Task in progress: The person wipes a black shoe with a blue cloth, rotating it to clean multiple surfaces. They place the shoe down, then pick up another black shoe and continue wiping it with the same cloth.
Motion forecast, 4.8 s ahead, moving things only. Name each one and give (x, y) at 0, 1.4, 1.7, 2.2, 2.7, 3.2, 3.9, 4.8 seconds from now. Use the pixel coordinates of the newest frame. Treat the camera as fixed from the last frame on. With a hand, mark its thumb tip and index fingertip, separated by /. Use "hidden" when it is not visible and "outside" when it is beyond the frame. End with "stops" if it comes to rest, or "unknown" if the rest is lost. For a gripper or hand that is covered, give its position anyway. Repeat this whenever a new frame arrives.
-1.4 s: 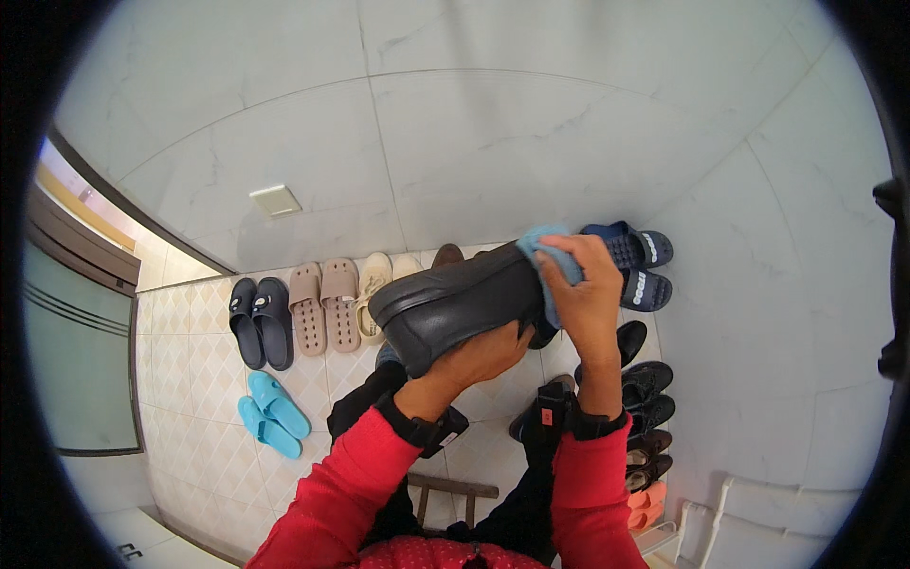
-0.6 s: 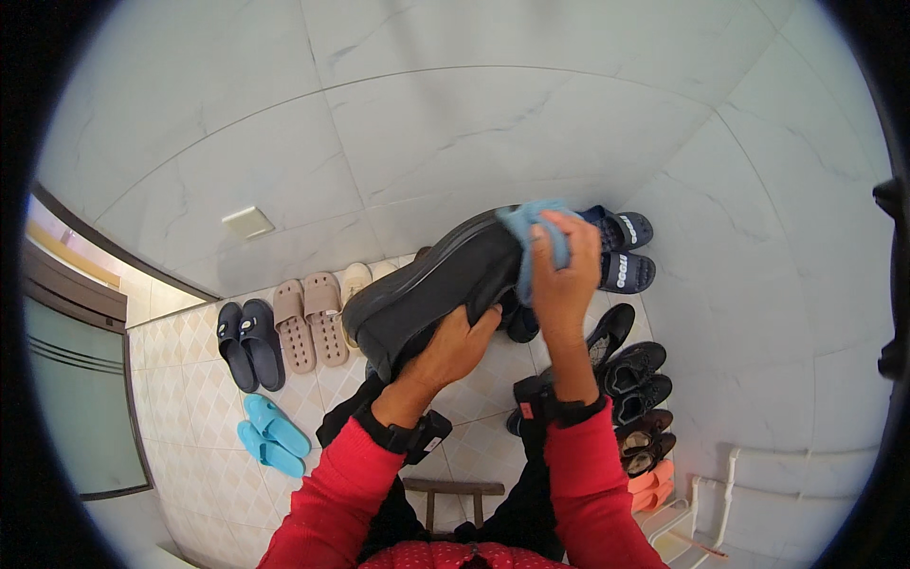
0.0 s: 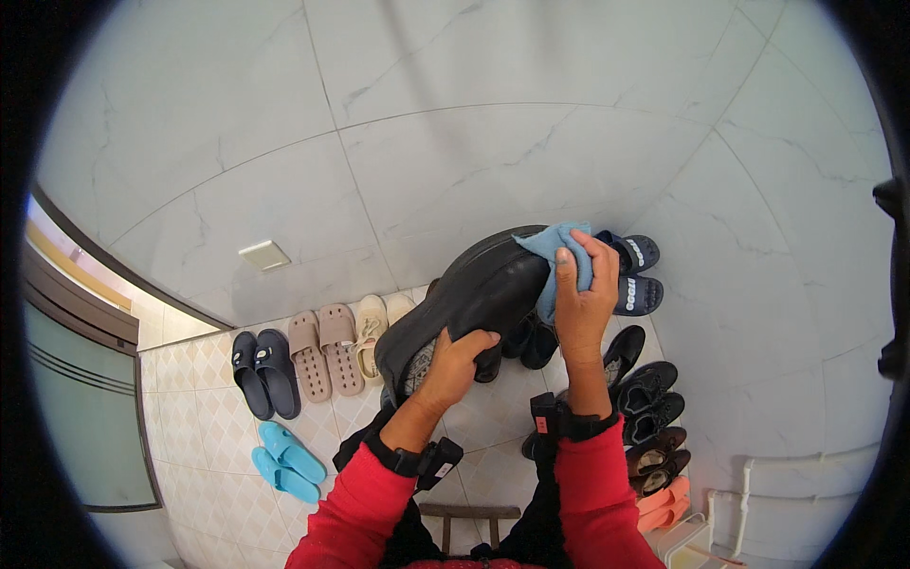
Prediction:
black leather shoe: (472, 299) (470, 306) (452, 317) (447, 324) (447, 311) (455, 285) (465, 280) (461, 308)
blue cloth: (559, 256) (588, 264) (553, 258) (495, 277) (489, 275) (496, 271) (502, 270) (539, 261)
left hand: (485, 349)/(494, 334) (508, 345)/(501, 322) (508, 342)/(494, 316) (508, 344)/(498, 331) (497, 345)/(495, 334) (460, 310)/(474, 291) (441, 298)/(464, 274) (500, 352)/(506, 329)
right hand: (564, 253)/(575, 239) (605, 244)/(607, 235) (554, 254)/(564, 240) (505, 284)/(512, 266) (503, 279)/(511, 260) (508, 281)/(516, 260) (507, 278)/(515, 258) (542, 267)/(551, 246)

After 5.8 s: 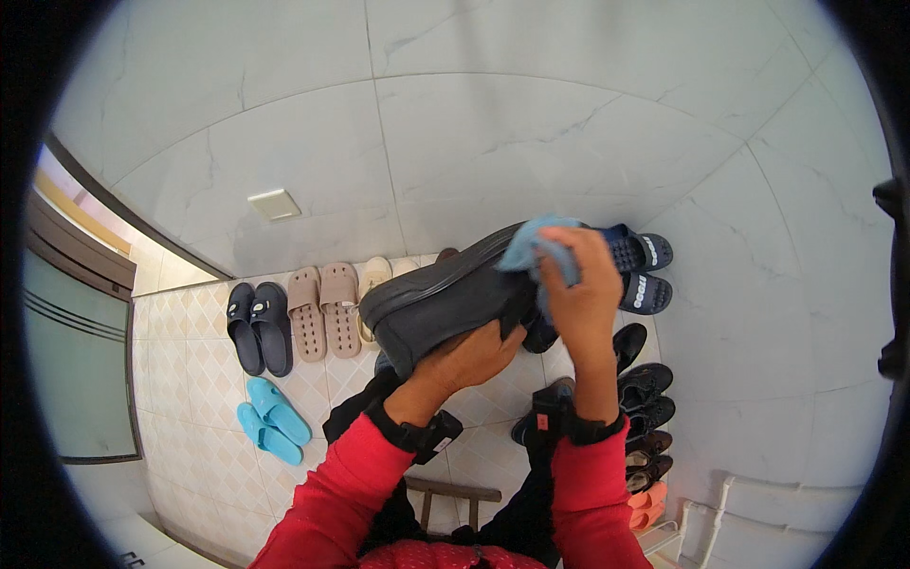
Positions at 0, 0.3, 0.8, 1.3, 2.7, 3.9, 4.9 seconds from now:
black leather shoe: (462, 299) (463, 300) (471, 284) (491, 277) (486, 278) (500, 267) (487, 234)
blue cloth: (537, 250) (549, 249) (569, 240) (604, 242) (582, 239) (597, 237) (496, 265)
left hand: (517, 327)/(504, 312) (519, 332)/(502, 314) (513, 325)/(509, 307) (515, 323)/(518, 306) (510, 328)/(514, 302) (481, 263)/(517, 251) (445, 250)/(481, 233)
right hand: (547, 258)/(552, 237) (555, 253)/(562, 235) (565, 244)/(577, 227) (601, 237)/(614, 222) (579, 240)/(593, 225) (595, 236)/(608, 220) (501, 282)/(504, 258)

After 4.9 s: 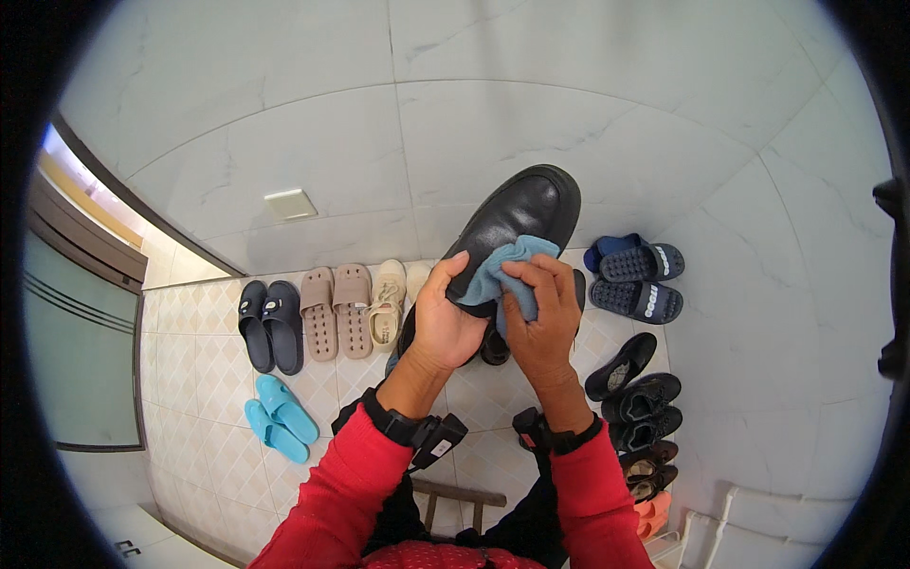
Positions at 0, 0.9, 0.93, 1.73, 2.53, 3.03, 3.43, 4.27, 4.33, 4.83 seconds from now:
black leather shoe: (500, 239) (489, 241) (489, 241) (498, 237) (481, 293) (476, 293) (502, 266) (505, 258) (509, 263) (504, 266)
blue cloth: (509, 270) (497, 290) (493, 293) (493, 283) (604, 257) (569, 253) (596, 256) (557, 247) (568, 245) (552, 249)
left hand: (459, 254)/(494, 239) (447, 251)/(483, 238) (446, 251)/(483, 238) (464, 255)/(514, 260) (528, 326)/(514, 322) (523, 329)/(507, 326) (510, 292)/(525, 266) (483, 268)/(510, 253) stops
right hand: (513, 287)/(517, 264) (510, 295)/(517, 276) (506, 298)/(512, 278) (504, 294)/(503, 267) (596, 247)/(606, 229) (576, 252)/(582, 233) (613, 236)/(624, 221) (561, 255)/(567, 237) (577, 248)/(583, 230) (554, 251)/(564, 233)

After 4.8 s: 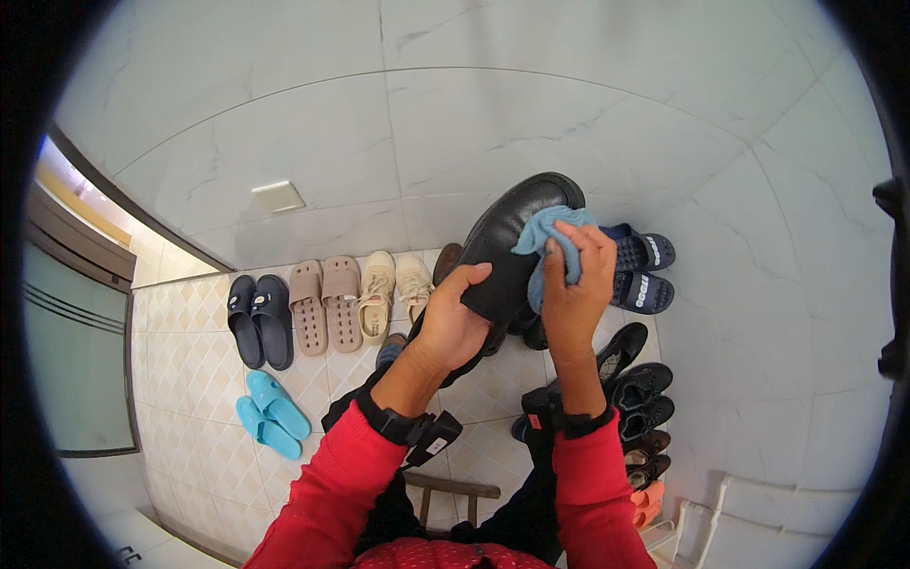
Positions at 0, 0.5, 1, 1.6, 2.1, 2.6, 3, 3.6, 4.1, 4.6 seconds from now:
black leather shoe: (500, 259) (494, 253) (510, 264) (492, 247) (503, 266) (497, 270) (503, 262) (482, 243) (489, 270) (465, 298)
blue cloth: (550, 242) (539, 250) (596, 237) (525, 266) (591, 235) (618, 245) (582, 243) (512, 280) (607, 241) (543, 258)
left hand: (483, 267)/(511, 248) (475, 258)/(504, 244) (497, 273)/(530, 261) (463, 248)/(504, 234) (511, 283)/(538, 272) (508, 291)/(524, 282) (471, 253)/(509, 243) (435, 240)/(478, 227) (520, 296)/(532, 277) (526, 327)/(517, 319)
right hand: (552, 244)/(562, 225) (539, 259)/(547, 238) (601, 232)/(610, 216) (530, 277)/(537, 257) (585, 239)/(598, 221) (618, 238)/(628, 222) (584, 241)/(596, 227) (520, 286)/(529, 267) (613, 231)/(620, 219) (545, 259)/(546, 238)

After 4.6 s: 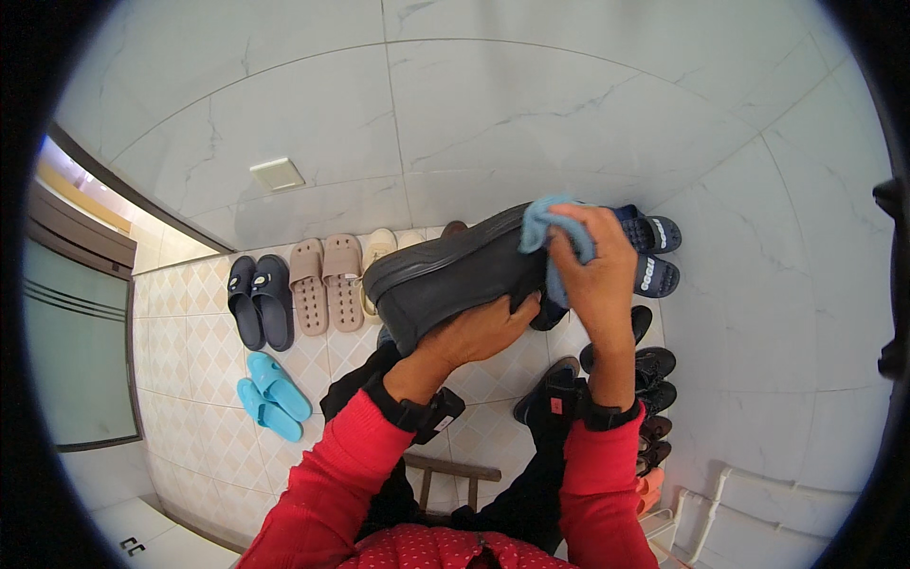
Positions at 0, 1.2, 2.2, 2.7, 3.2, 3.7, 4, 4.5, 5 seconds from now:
black leather shoe: (469, 275) (470, 263) (492, 247) (498, 201) (490, 226) (468, 206) (489, 217) (497, 226) (463, 234)
blue cloth: (550, 233) (569, 223) (617, 218) (486, 249) (576, 216) (484, 285) (587, 241) (550, 248) (608, 238)
left hand: (532, 305)/(522, 297) (531, 292)/(507, 306) (523, 280)/(522, 267) (435, 207)/(508, 212) (429, 203)/(497, 192) (410, 199)/(476, 188) (414, 201)/(491, 190) (430, 206)/(495, 193) (509, 242)/(524, 233)
right hand: (553, 234)/(554, 212) (568, 228)/(571, 206) (620, 213)/(629, 197) (499, 273)/(496, 247) (578, 220)/(587, 205) (490, 296)/(489, 278) (589, 241)/(593, 225) (546, 246)/(562, 233) (614, 236)/(622, 223)

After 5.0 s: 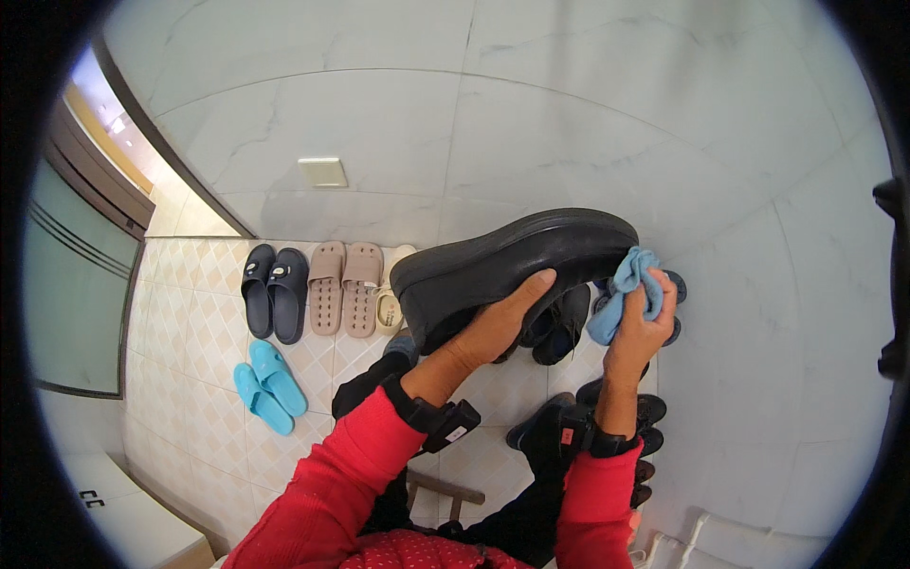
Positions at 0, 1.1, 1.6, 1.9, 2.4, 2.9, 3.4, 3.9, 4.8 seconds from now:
black leather shoe: (505, 263) (487, 294) (472, 293) (498, 273) (521, 266) (511, 256) (522, 264) (508, 251) (495, 289)
blue cloth: (628, 284) (596, 273) (558, 267) (619, 270) (600, 259) (544, 271) (589, 268) (534, 293) (560, 260)
left hand: (547, 276)/(557, 271) (548, 315)/(544, 295) (539, 311)/(532, 290) (530, 286)/(535, 277) (479, 240)/(529, 238) (465, 234)/(518, 230) (473, 240)/(528, 238) (458, 229)/(513, 222) (536, 287)/(560, 288)
right hand: (635, 284)/(642, 273) (598, 275)/(602, 259) (565, 279)/(567, 260) (622, 262)/(630, 252) (601, 258)/(616, 248) (542, 282)/(555, 265) (586, 263)/(602, 254) (535, 298)/(546, 283) (572, 274)/(578, 253)

